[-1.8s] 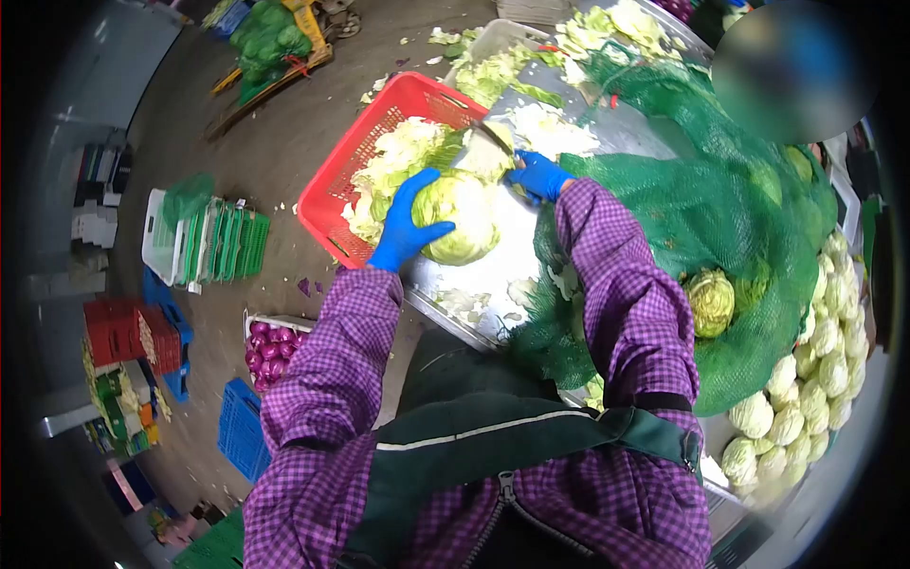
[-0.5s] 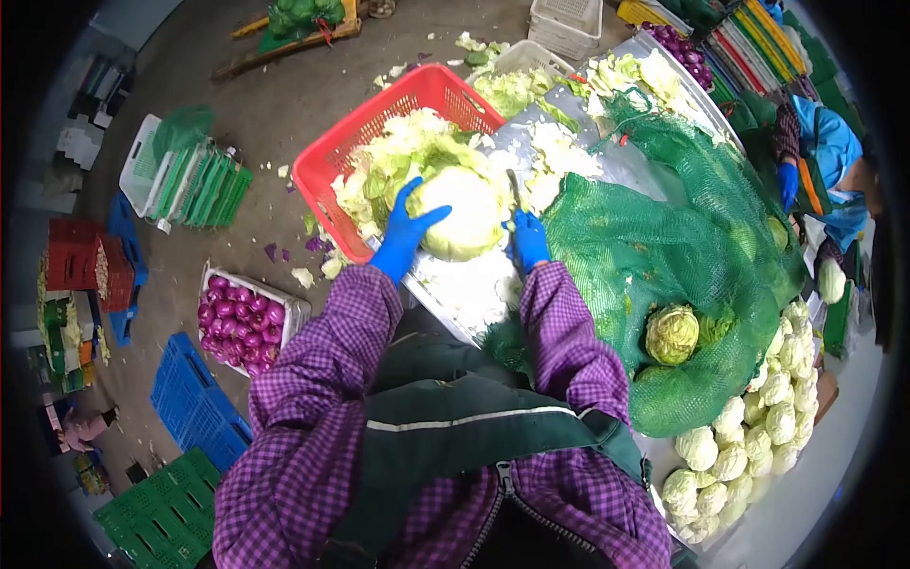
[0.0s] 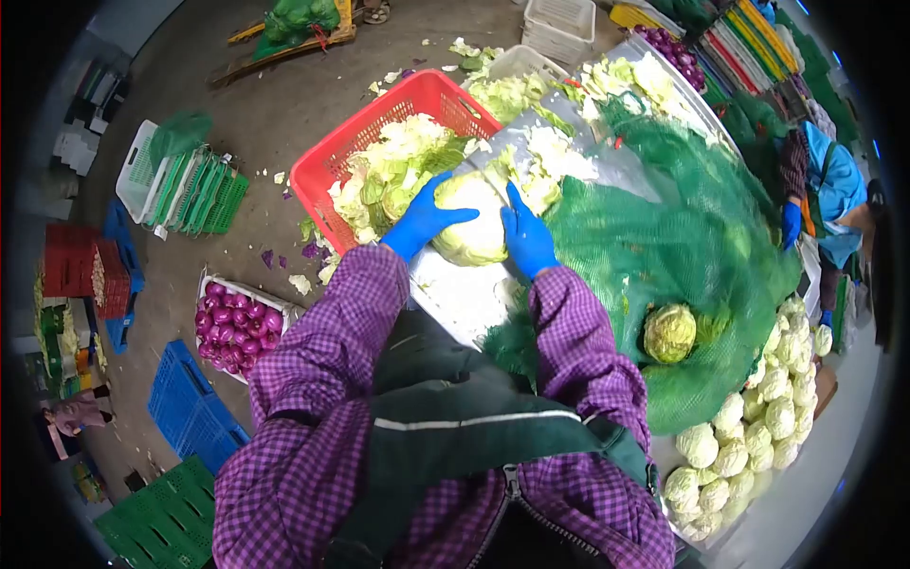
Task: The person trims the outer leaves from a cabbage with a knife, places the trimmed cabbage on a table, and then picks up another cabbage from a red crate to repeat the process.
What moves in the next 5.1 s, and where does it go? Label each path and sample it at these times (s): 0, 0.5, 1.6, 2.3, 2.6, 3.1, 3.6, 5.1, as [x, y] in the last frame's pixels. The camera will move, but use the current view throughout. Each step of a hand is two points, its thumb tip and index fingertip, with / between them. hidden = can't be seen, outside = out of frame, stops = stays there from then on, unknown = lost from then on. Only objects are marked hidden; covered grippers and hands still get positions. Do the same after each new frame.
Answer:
curved knife: [500, 192] [532, 202] [520, 174] [518, 192] [530, 201] [524, 178] [542, 188] [520, 180]
left hand: [475, 216]/[453, 176] [472, 244]/[446, 194] [466, 213]/[446, 174] [478, 224]/[452, 180] [472, 209]/[456, 173] [475, 217]/[464, 171] [486, 232]/[427, 175] [473, 256]/[464, 180]
right hand: [504, 214]/[515, 183] [524, 221]/[524, 219] [518, 196]/[522, 188] [515, 206]/[515, 200] [526, 232]/[539, 207] [523, 196]/[528, 193] [533, 214]/[556, 184] [515, 205]/[523, 203]

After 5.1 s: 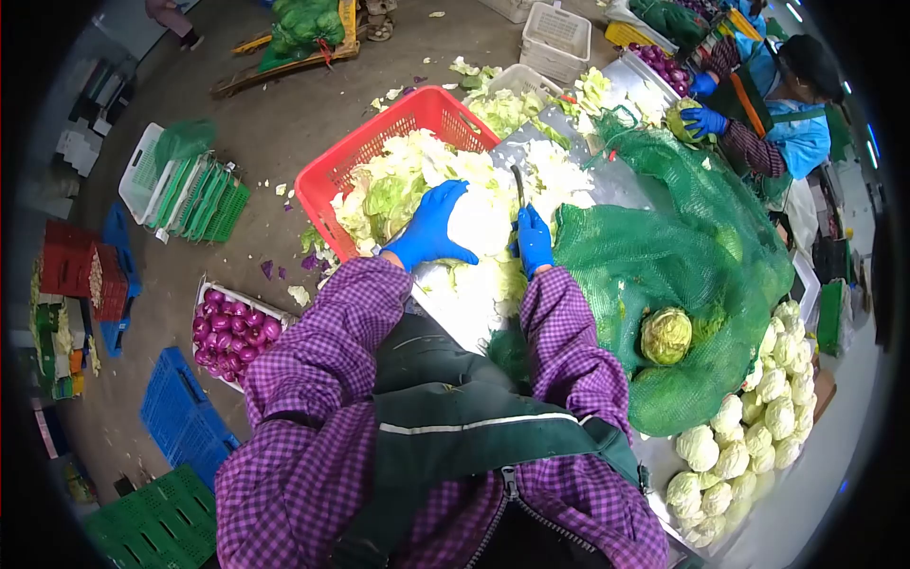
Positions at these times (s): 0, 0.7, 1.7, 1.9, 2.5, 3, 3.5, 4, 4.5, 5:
pale green cabbage: [478, 223] [487, 237] [454, 252] [446, 246] [425, 221] [331, 188] [326, 233] [356, 219] [438, 214] [469, 209]
curved knife: [519, 189] [527, 183] [485, 175] [515, 169] [501, 209] [487, 197] [564, 169] [506, 214] [489, 197] [482, 226]
pile of loose cabbage leaves: [495, 270] [495, 270] [495, 270] [495, 270] [463, 232] [433, 211] [410, 169] stops
left hand: [475, 258]/[467, 186] [480, 263]/[489, 206] [472, 281]/[468, 225] [464, 273]/[437, 207] [423, 207]/[419, 191] [350, 217]/[355, 191] [331, 275]/[336, 254] [341, 201]/[358, 195] [425, 230]/[417, 181] [473, 207]/[467, 169]
right hand: [514, 212]/[522, 211] [512, 214]/[528, 203] [478, 199]/[488, 183] [487, 202]/[511, 187] [478, 246]/[483, 251] [456, 222]/[465, 224] [537, 185]/[556, 184] [496, 241]/[510, 228] [470, 221]/[474, 217] [475, 259]/[483, 254]

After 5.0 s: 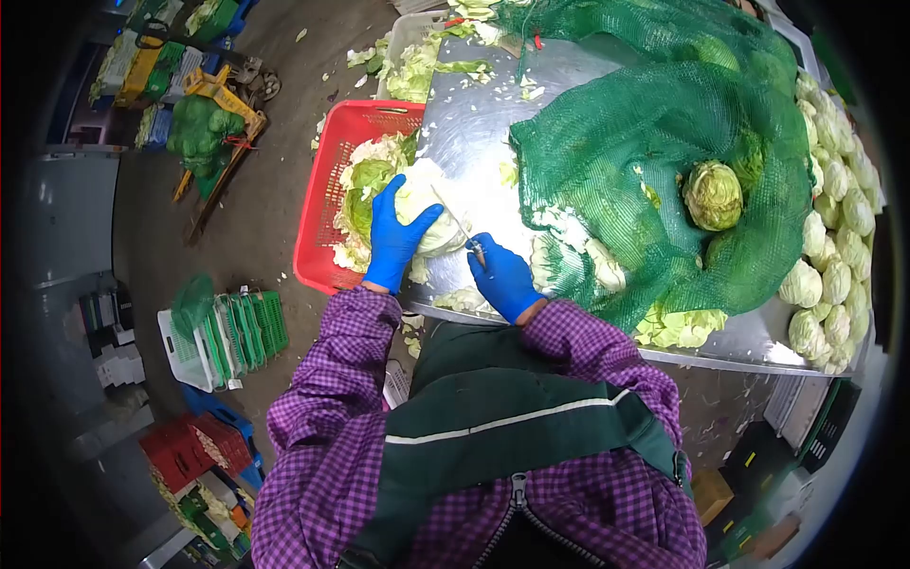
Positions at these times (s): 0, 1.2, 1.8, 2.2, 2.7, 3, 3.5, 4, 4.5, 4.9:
pale green cabbage: [432, 215] [424, 217] [431, 217] [422, 214] [433, 204] [451, 215] [447, 203] [431, 195] [440, 200] [444, 207]
curved knife: [456, 219] [465, 202] [463, 167] [429, 195] [467, 177] [485, 169] [452, 179] [502, 171] [442, 181] [498, 142]
left hand: [435, 210]/[402, 179] [411, 230]/[391, 196] [429, 233]/[404, 184] [421, 217]/[393, 190] [438, 207]/[417, 171] [434, 214]/[404, 181] [451, 206]/[424, 175] [439, 199]/[387, 178] [455, 229]/[408, 165] [446, 248]/[409, 179]
right hand: [472, 256]/[476, 244] [475, 219]/[476, 193] [473, 186]/[473, 183] [457, 213]/[451, 180] [463, 178]/[465, 163] [497, 198]/[498, 196] [481, 191]/[479, 157] [513, 187]/[520, 172] [469, 191]/[460, 158] [494, 174]/[507, 152]

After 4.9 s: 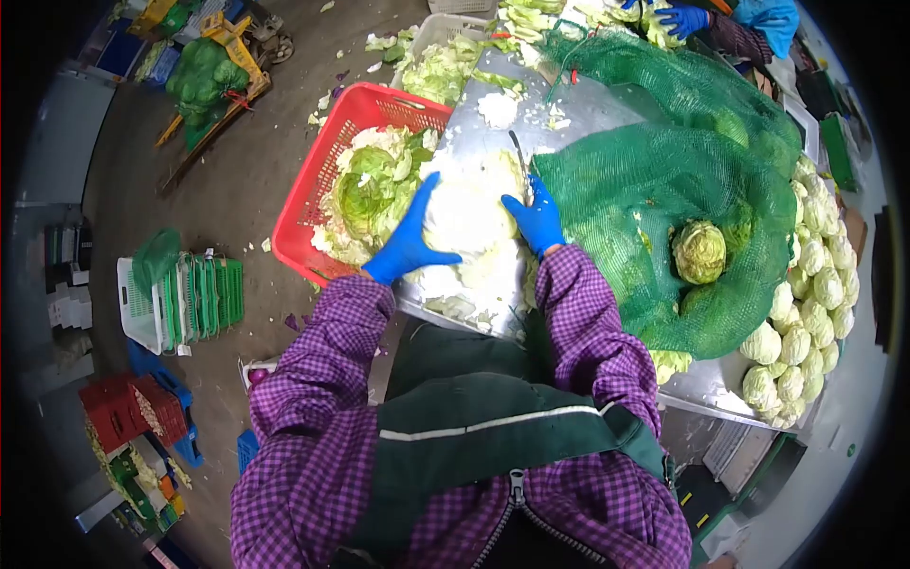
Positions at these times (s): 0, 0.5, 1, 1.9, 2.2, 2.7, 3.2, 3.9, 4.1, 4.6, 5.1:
pale green cabbage: [465, 213] [445, 223] [459, 227] [468, 227] [438, 249] [442, 236] [452, 226] [428, 247] [422, 242] [335, 239] [349, 245]
curved knife: [522, 162] [503, 167] [484, 172] [497, 176] [547, 195] [503, 186] [497, 213] [496, 198] [485, 189] [386, 162] [357, 219]
left hand: [458, 254]/[436, 177] [462, 246]/[397, 190] [463, 264]/[424, 190] [475, 262]/[442, 192] [437, 289]/[419, 220] [452, 271]/[434, 203] [460, 261]/[438, 193] [439, 282]/[400, 220] [439, 274]/[392, 215] [311, 256]/[318, 231] [311, 245]/[352, 230]
right hand: [512, 192]/[526, 173] [502, 241]/[517, 206] [491, 196]/[490, 186] [501, 203]/[511, 187] [528, 227]/[533, 229] [484, 230]/[488, 223] [478, 237]/[488, 217] [477, 236]/[489, 221] [466, 232]/[478, 219] [380, 217]/[386, 192] [371, 260]/[366, 204]

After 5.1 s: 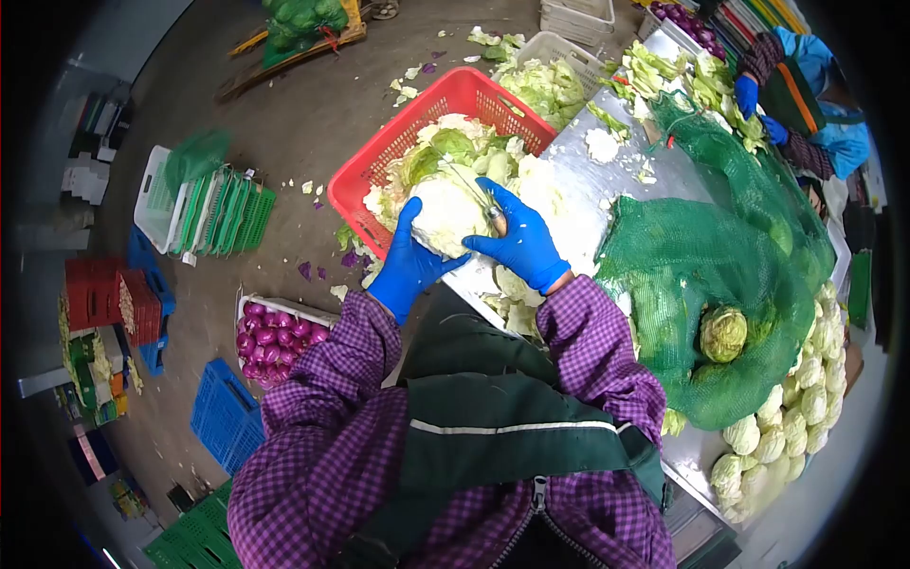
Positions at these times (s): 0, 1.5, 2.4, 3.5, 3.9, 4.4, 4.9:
pale green cabbage: [449, 213] [452, 211] [460, 229] [495, 229] [486, 209] [499, 238] [505, 242]
curved knife: [473, 192] [529, 158] [566, 189] [578, 174] [562, 187] [537, 202] [518, 238]
left hand: [411, 198]/[447, 201] [460, 254]/[413, 172] [434, 239]/[440, 185] [498, 254]/[503, 207] [433, 196]/[484, 194] [470, 206]/[499, 216] [491, 204]/[495, 219]
right hand: [472, 236]/[486, 182] [506, 208]/[506, 200] [548, 223]/[550, 218] [531, 230]/[538, 215] [527, 243]/[546, 202] [538, 248]/[545, 223] [531, 267]/[544, 225]

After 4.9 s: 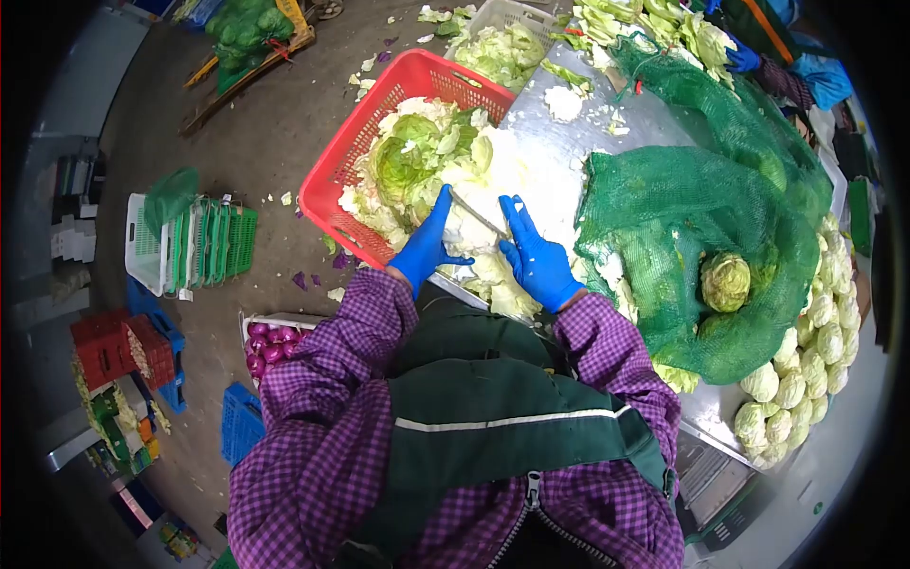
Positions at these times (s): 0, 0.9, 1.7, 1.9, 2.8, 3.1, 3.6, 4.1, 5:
pale green cabbage: [473, 223] [476, 243] [462, 236] [459, 238] [450, 222] [450, 219] [461, 226] [475, 205] [503, 215]
curved knife: [482, 219] [502, 191] [518, 202] [526, 188] [538, 166] [547, 207] [538, 170] [496, 210] [534, 194]
left hand: [449, 188]/[461, 201] [449, 225]/[466, 202] [403, 204]/[451, 197] [420, 216]/[446, 195] [408, 211]/[438, 187] [400, 202]/[444, 185] [417, 207]/[443, 192] [475, 203]/[457, 181] [508, 226]/[485, 182]
right hand: [502, 246]/[507, 201] [503, 252]/[511, 209] [487, 255]/[506, 192] [504, 210]/[511, 199] [509, 215]/[509, 211] [517, 221]/[524, 201] [521, 215]/[533, 187] [513, 246]/[517, 226] [540, 226]/[545, 222]

